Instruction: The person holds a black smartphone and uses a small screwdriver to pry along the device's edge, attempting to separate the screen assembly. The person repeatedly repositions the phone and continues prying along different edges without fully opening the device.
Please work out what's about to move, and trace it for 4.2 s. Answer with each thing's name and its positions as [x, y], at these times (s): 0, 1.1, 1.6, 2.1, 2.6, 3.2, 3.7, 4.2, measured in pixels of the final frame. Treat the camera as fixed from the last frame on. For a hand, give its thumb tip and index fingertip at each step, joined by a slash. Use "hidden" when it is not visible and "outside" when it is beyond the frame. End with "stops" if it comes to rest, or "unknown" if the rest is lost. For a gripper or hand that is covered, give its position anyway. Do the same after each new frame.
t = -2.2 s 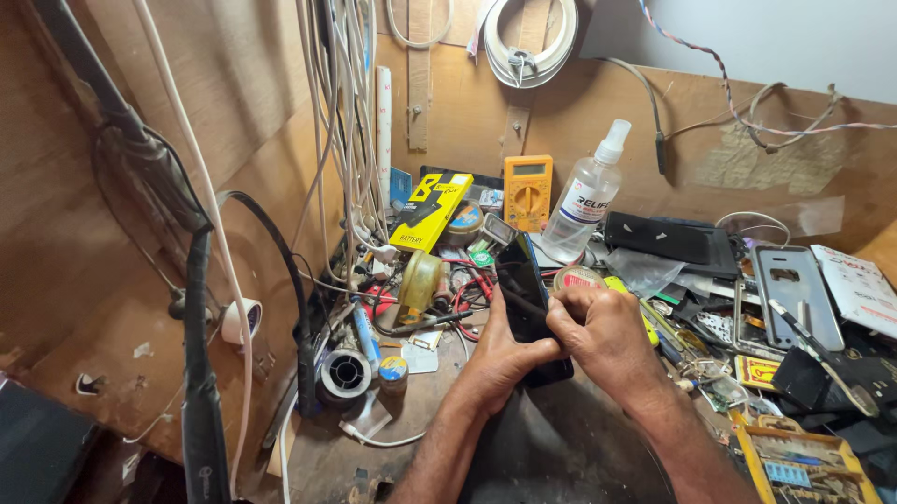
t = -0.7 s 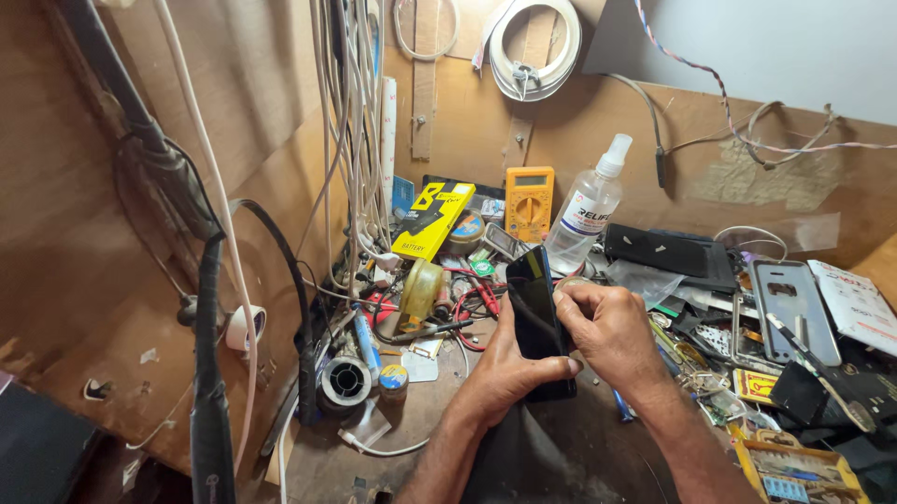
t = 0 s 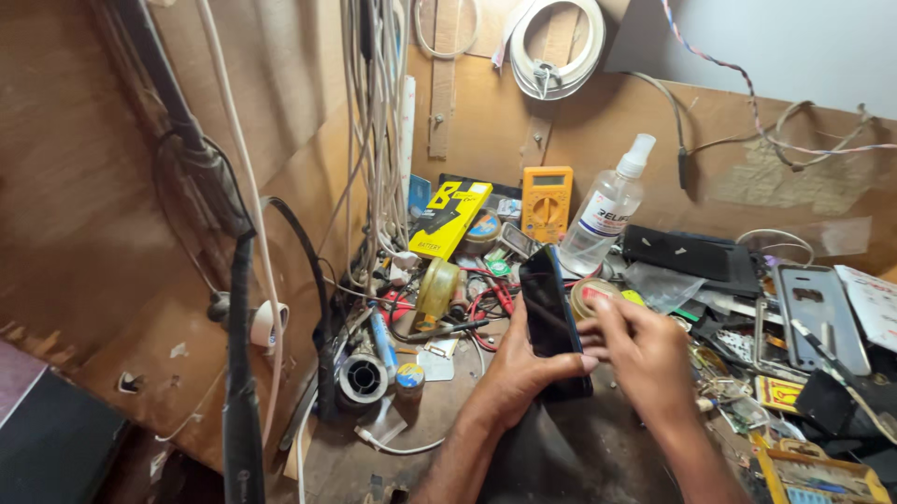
black smartphone with blue edge: [552, 321] [559, 311] [557, 312] [559, 312] [560, 312] [550, 306] [528, 295] [535, 280]
small metal pry tool: hidden hidden hidden hidden hidden [713, 324] [723, 371] [721, 366]
left hand: [583, 364]/[560, 294] [577, 335]/[561, 307] [579, 343]/[557, 309] [578, 343]/[556, 312] [580, 342]/[560, 308] [567, 335]/[554, 310] [541, 307]/[532, 290] [552, 287]/[546, 275]
right hand: [601, 303]/[584, 304] [576, 376]/[594, 353] [664, 370]/[666, 360] [686, 335]/[688, 331] [663, 326]/[672, 332] [714, 338]/[718, 319] [726, 344]/[696, 342] [741, 336]/[722, 334]

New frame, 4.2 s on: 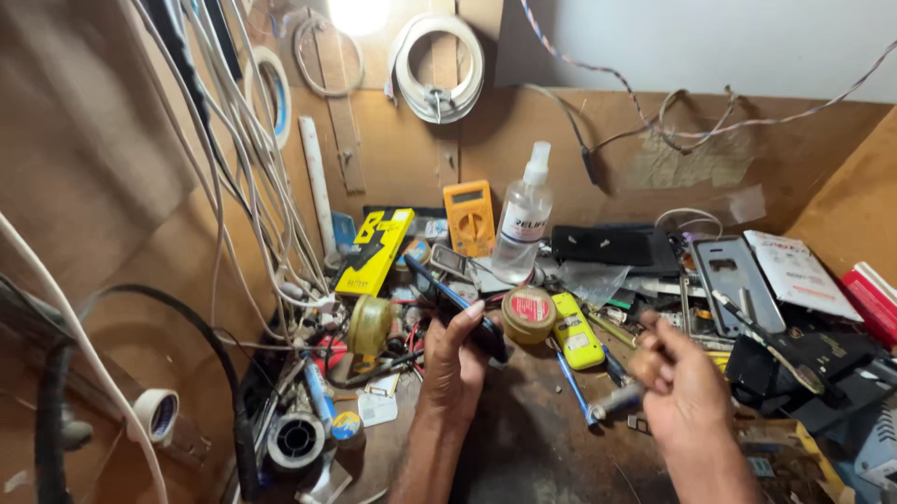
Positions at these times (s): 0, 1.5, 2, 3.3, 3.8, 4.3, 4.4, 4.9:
black smartphone with blue edge: [455, 304] [463, 308] [463, 308] [488, 355] [455, 352] [463, 357] stops
small metal pry tool: [653, 351] [644, 377] [576, 375] [576, 373] [518, 387] [493, 376] stops
left hand: [471, 309]/[468, 296] [483, 319]/[480, 294] [492, 316]/[484, 298] [480, 315]/[481, 314] [411, 305]/[473, 316] [435, 287]/[478, 329] [442, 283]/[479, 325] [445, 283]/[480, 324]
right hand: [664, 319]/[648, 320] [631, 383]/[631, 365] [586, 356]/[553, 371] [594, 369]/[560, 366] [530, 390]/[509, 385] [496, 390]/[489, 377] [485, 384]/[477, 368] [483, 380]/[478, 363]

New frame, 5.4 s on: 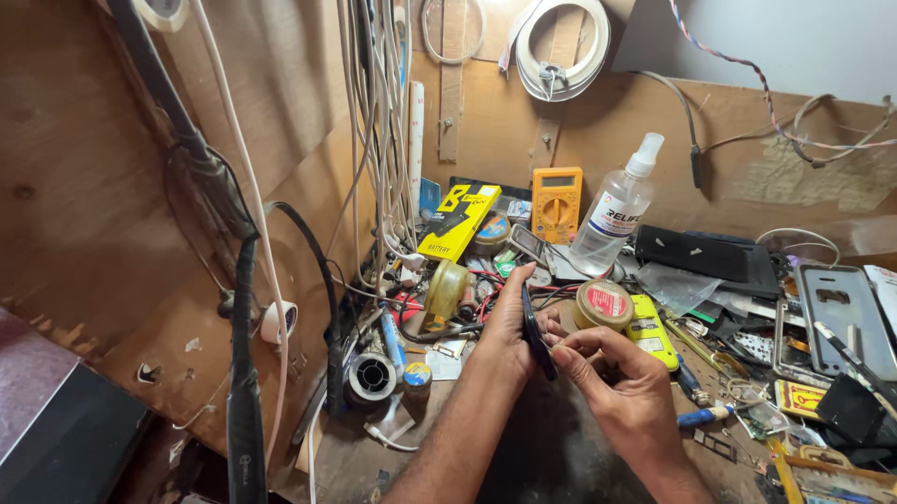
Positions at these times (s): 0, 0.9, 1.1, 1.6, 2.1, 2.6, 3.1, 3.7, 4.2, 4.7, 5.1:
small metal pry tool: [563, 353] [549, 353] [557, 354] [567, 341] [574, 349] [583, 353] [573, 345] [572, 354] [552, 364] [550, 365] [558, 364]
left hand: [527, 262]/[545, 299] [531, 267]/[545, 311] [535, 265]/[547, 315] [529, 271]/[547, 314] [531, 268]/[543, 315] [520, 269]/[540, 305] [526, 269]/[539, 311] [533, 269]/[570, 310] [532, 276]/[550, 307] stops
right hand: [560, 354]/[559, 353] [548, 356]/[564, 350] [558, 363]/[576, 358] [555, 352]/[560, 374] [555, 372]/[577, 369] [581, 367]/[577, 383] [575, 354]/[573, 368] [574, 361]/[577, 378] [554, 369]/[562, 386] [547, 372]/[562, 388] [553, 371]/[566, 393]

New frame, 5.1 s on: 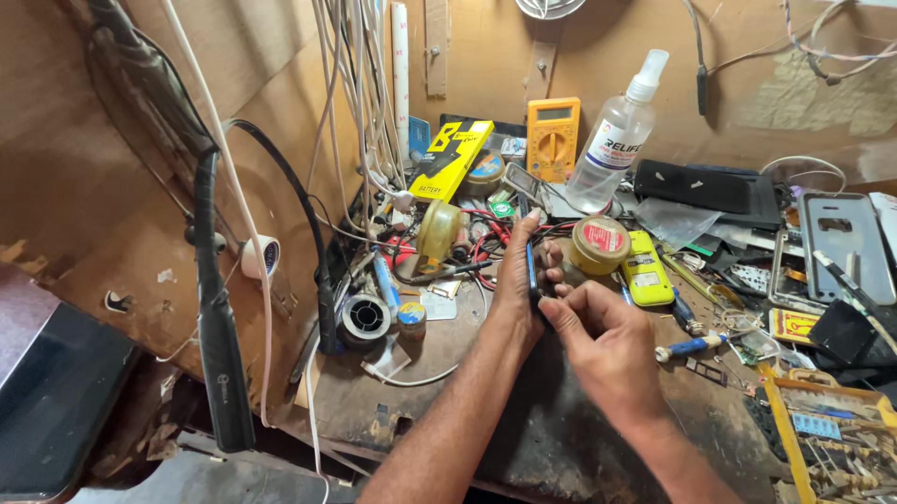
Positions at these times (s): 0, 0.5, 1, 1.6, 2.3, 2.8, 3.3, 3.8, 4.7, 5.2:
small metal pry tool: [552, 295] [574, 287] [576, 287] [573, 286] [568, 287] [550, 295] [553, 288] [554, 279] [545, 287] [544, 292]
right hand: [546, 303]/[559, 323] [555, 313]/[574, 319] [577, 303]/[573, 316] [569, 303]/[565, 308] [563, 297]/[571, 310] [547, 301]/[567, 302] [548, 296]/[573, 303] [545, 292]/[565, 306] [544, 296]/[563, 299] [546, 304]/[556, 290]

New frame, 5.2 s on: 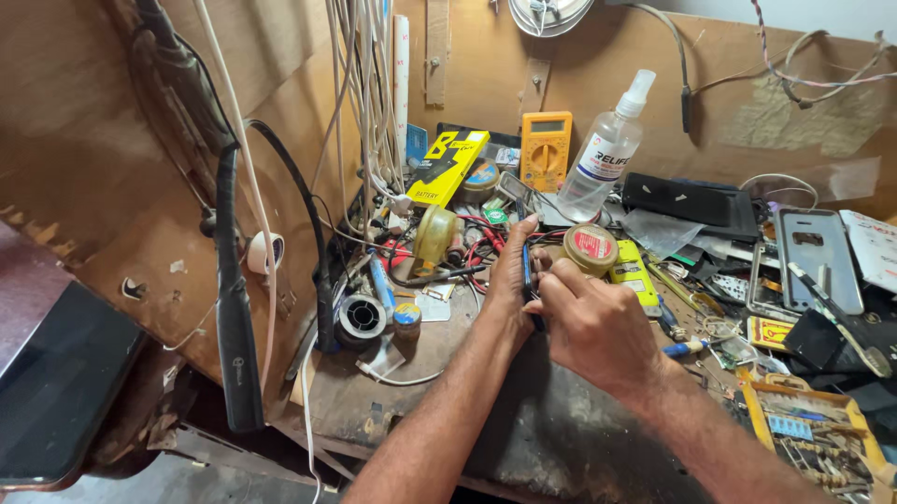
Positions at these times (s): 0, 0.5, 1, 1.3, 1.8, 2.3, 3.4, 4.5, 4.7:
black smartphone with blue edge: [528, 281] [541, 268] [543, 278] [531, 286] [519, 280] [520, 276] [548, 263] [531, 280] [532, 278]
small metal pry tool: [537, 294] [563, 300] [575, 311] [558, 320] [531, 310] [518, 314] hidden hidden hidden
left hand: [528, 217]/[532, 250] [536, 220]/[550, 246] [530, 222]/[541, 251] [515, 228]/[531, 248] [509, 229]/[538, 253] [518, 226]/[539, 257] [550, 232]/[570, 242] [512, 220]/[536, 248] [514, 220]/[537, 248]
right hand: [538, 305]/[549, 291] [565, 309]/[584, 299] [584, 313]/[584, 327] [566, 318]/[569, 331] [534, 318]/[542, 314] [534, 312]/[534, 304] [578, 342]/[578, 326] [619, 304]/[628, 284] [568, 309]/[561, 284]

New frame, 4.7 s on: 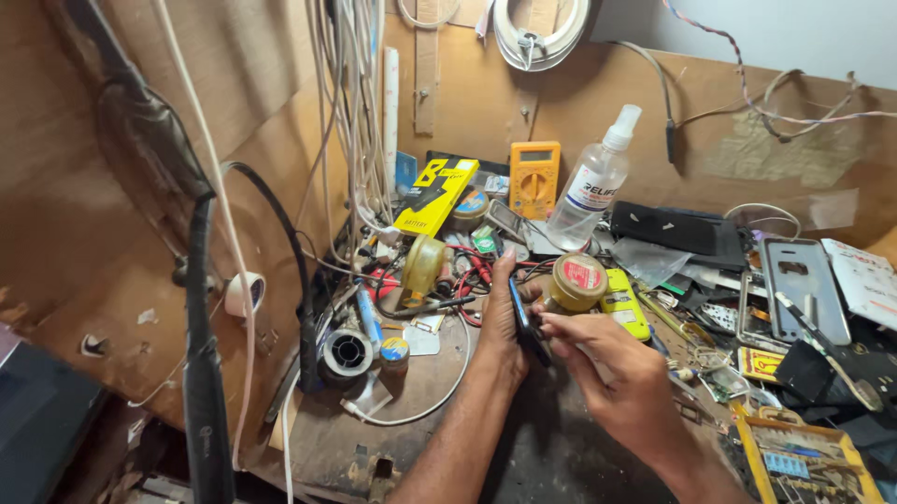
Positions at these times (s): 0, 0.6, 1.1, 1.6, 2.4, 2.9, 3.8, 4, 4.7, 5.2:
left hand: [504, 251]/[527, 279] [500, 250]/[522, 277] [502, 253]/[530, 292] [519, 258]/[540, 276] [537, 269]/[548, 273] [536, 271]/[547, 272] [521, 272]/[549, 294] [518, 268]/[544, 304] [509, 265]/[556, 303] [512, 271]/[545, 309]
right hand: [560, 348]/[553, 322] [540, 347]/[536, 322] [525, 344]/[520, 317] [539, 352]/[535, 320] [549, 368]/[543, 339] [547, 363]/[543, 335] [549, 314]/[540, 297] [554, 304]/[546, 294] [544, 290]/[539, 287] [544, 271]/[541, 271]

